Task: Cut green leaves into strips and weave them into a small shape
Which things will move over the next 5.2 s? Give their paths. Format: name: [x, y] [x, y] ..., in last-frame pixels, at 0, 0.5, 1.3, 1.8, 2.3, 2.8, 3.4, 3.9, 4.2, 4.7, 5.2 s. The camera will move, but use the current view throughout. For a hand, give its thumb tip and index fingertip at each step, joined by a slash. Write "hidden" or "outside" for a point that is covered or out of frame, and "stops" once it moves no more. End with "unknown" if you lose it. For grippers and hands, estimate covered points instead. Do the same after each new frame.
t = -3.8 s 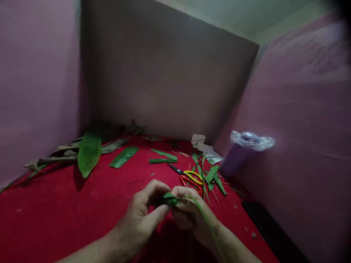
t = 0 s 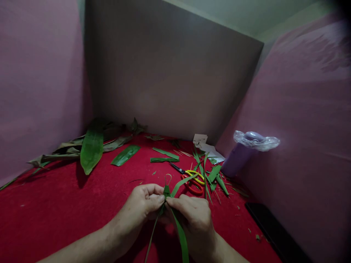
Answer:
small woven leaf shape with long tails: [167, 194] [167, 193] [168, 193] [170, 194] [172, 195] [164, 189] [157, 183] [163, 187] [165, 188] [165, 191] [167, 193]
left hand: [171, 197]/[169, 198] [170, 192]/[167, 199] [172, 193]/[170, 194] [171, 190]/[172, 194] [171, 193]/[172, 195] [168, 185]/[163, 193] [162, 181]/[156, 187] [168, 185]/[163, 191] [168, 186]/[164, 192] [169, 191]/[167, 197] [168, 193]/[170, 204]
right hand: [166, 211]/[164, 207] [168, 211]/[165, 207] [171, 211]/[164, 207] [185, 193]/[182, 199] [179, 189]/[179, 198] [172, 194]/[169, 198] [173, 188]/[171, 201] [171, 193]/[170, 200] [170, 198]/[171, 204] [172, 200]/[167, 206] [172, 197]/[170, 207]

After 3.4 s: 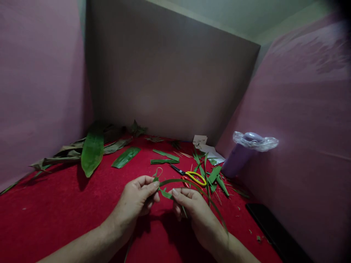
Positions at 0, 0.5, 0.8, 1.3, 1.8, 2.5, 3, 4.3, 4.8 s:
small woven leaf shape with long tails: [157, 185] [163, 189] [165, 190] [165, 193] stops
left hand: [162, 182]/[156, 189] [168, 186]/[163, 193] [169, 188]/[164, 194] [169, 193]/[167, 199] [168, 195]/[170, 205] [172, 197]/[173, 207] [175, 197]/[172, 203] [175, 197]/[168, 203] [171, 196]/[167, 202]
right hand: [173, 189]/[172, 203] [171, 195]/[171, 201] [170, 200]/[172, 206] [173, 202]/[168, 208] [172, 199]/[170, 208] [176, 199]/[170, 207] [174, 198]/[171, 207] [172, 191]/[175, 202] [168, 197]/[174, 204]

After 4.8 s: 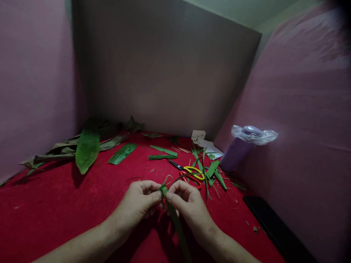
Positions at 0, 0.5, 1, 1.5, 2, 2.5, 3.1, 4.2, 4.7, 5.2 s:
small woven leaf shape with long tails: [163, 190] [163, 189] [164, 189] [163, 189] [162, 189] [166, 197] [169, 210] [161, 188] stops
left hand: [167, 192]/[164, 197] [167, 192]/[166, 197] [173, 194]/[168, 198] [169, 191]/[166, 196] [168, 197]/[166, 198] [165, 210]/[165, 218] [172, 219]/[170, 222] [165, 194]/[159, 201] [167, 199]/[164, 204] [164, 198]/[164, 200]
right hand: [164, 193]/[171, 199] [164, 191]/[170, 196] [165, 190]/[169, 199] [171, 189]/[171, 194] [172, 203]/[155, 199] [172, 186]/[162, 182] [179, 185]/[172, 190] [170, 189]/[171, 190] [169, 189]/[171, 193] [168, 190]/[168, 191]

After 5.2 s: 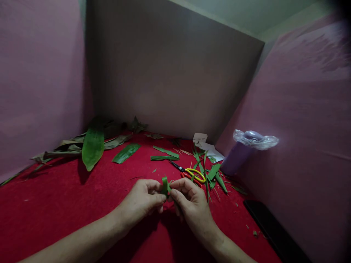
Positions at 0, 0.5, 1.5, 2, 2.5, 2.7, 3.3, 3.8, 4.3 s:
small woven leaf shape with long tails: [166, 188] [165, 188] [168, 194] [169, 194] [168, 190] [166, 187] [157, 174] [158, 172] [156, 171]
left hand: [167, 197]/[167, 199] [169, 199]/[169, 195] [171, 203]/[174, 206] [172, 199]/[175, 195] [172, 195]/[172, 190] [172, 190]/[169, 190] [161, 175]/[159, 174] [160, 174]/[160, 172] [160, 174]/[160, 172]
right hand: [171, 190]/[171, 191] [174, 194]/[169, 195] [170, 193]/[172, 190] [174, 187]/[174, 184] [177, 189]/[176, 184] [179, 189]/[180, 182] [184, 176]/[185, 174] [169, 175]/[166, 174] [162, 172]/[162, 173]

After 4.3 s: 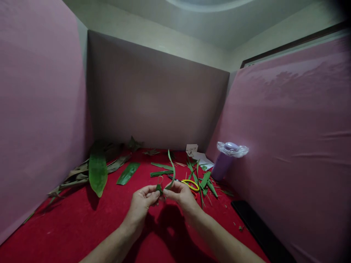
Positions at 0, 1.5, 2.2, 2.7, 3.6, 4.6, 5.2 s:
small woven leaf shape with long tails: [160, 190] [159, 190] [171, 190] [180, 186] [181, 184] [175, 192] [174, 195]
wide dark green leaf strip: [162, 173] [162, 173] [162, 173] [167, 172] [164, 168] [168, 188] [168, 191]
left hand: [163, 191]/[162, 189] [162, 193]/[160, 193] [170, 193]/[169, 193] [164, 166]/[164, 167] [164, 165]/[162, 164] [173, 188]/[164, 184] [172, 191]/[168, 186]
right hand: [164, 190]/[164, 191] [159, 205]/[158, 204] [171, 193]/[168, 191] [179, 187]/[177, 188] [180, 186]/[180, 190] [175, 190]/[175, 195] [173, 191]/[175, 198]

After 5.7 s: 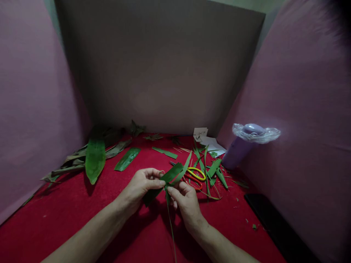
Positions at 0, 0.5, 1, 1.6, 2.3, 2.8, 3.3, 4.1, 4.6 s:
small woven leaf shape with long tails: [167, 192] [167, 194] [167, 193] [162, 185] [157, 195] stops
wide dark green leaf strip: [166, 180] [166, 182] [165, 181] [154, 171] [162, 188] [167, 177] [163, 187] [165, 191] [166, 186]
left hand: [166, 184]/[164, 177] [165, 186]/[163, 182] [166, 184]/[163, 180] [158, 173]/[153, 170] [164, 192]/[163, 186] [156, 165]/[163, 174] [165, 176]/[164, 189] [168, 180]/[165, 190] [168, 180]/[164, 189]
right hand: [168, 186]/[169, 192] [168, 187]/[169, 193] [168, 187]/[172, 193] [165, 186]/[168, 191] [171, 182]/[168, 178] [173, 179]/[173, 191] [168, 186]/[164, 198] [168, 190]/[168, 198] [169, 187]/[172, 199]

